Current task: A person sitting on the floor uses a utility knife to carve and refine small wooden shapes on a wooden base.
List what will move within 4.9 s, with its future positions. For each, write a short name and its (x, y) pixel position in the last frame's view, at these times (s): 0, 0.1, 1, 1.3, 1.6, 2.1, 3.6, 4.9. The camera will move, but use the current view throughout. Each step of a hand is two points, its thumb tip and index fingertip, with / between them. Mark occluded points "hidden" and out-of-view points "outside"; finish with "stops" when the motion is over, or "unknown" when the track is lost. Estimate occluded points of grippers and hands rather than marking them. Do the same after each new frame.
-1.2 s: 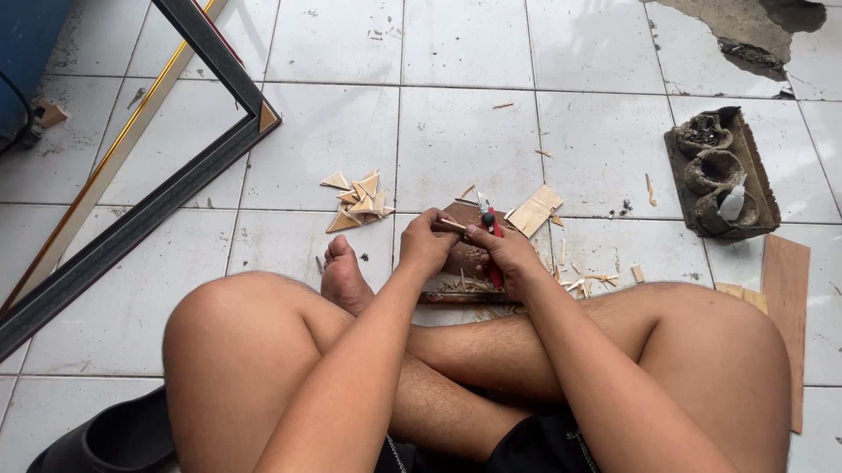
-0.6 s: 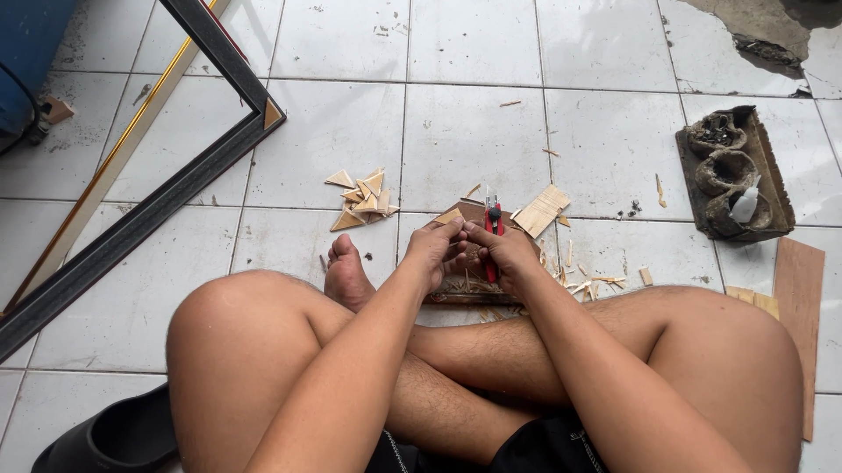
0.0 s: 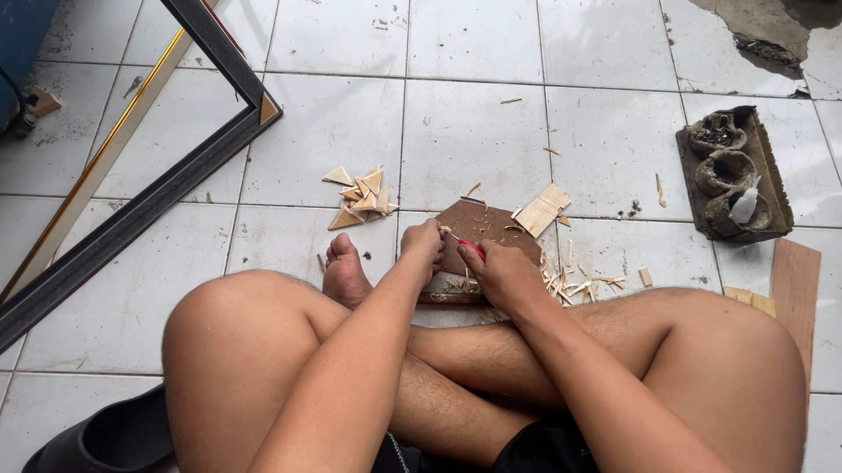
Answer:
red utility knife: (472, 250) (471, 250) (471, 251) (472, 251) (471, 250) (463, 245) (458, 240) (492, 231)
left hand: (435, 225)/(441, 234) (434, 226)/(440, 233) (434, 226)/(441, 236) (434, 227)/(441, 237) (434, 226)/(442, 236) (433, 230)/(441, 241) (431, 227)/(439, 239) (456, 223)/(456, 237)
right hand: (463, 248)/(477, 263) (463, 252)/(477, 267) (463, 252)/(477, 268) (463, 252)/(478, 267) (463, 249)/(475, 271) (454, 244)/(467, 267) (453, 240)/(469, 261) (474, 224)/(470, 244)

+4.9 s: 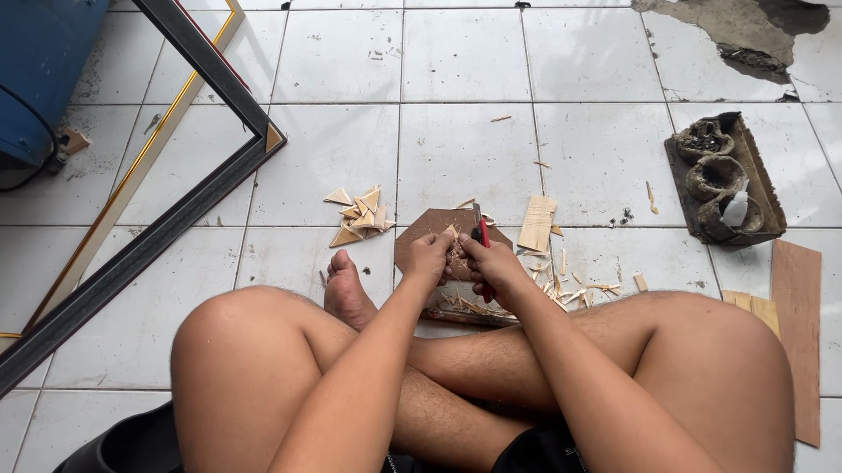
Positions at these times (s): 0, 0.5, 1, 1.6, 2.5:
red utility knife: (482, 240) (454, 259) (452, 258) (456, 255) (452, 247)
left hand: (449, 235)/(451, 249) (427, 237)/(434, 249) (428, 238)/(434, 247) (428, 239)/(436, 250) (420, 236)/(433, 249)
right hand: (464, 235)/(462, 254) (451, 257)/(460, 269) (444, 258)/(459, 269) (448, 255)/(461, 271) (443, 246)/(466, 269)

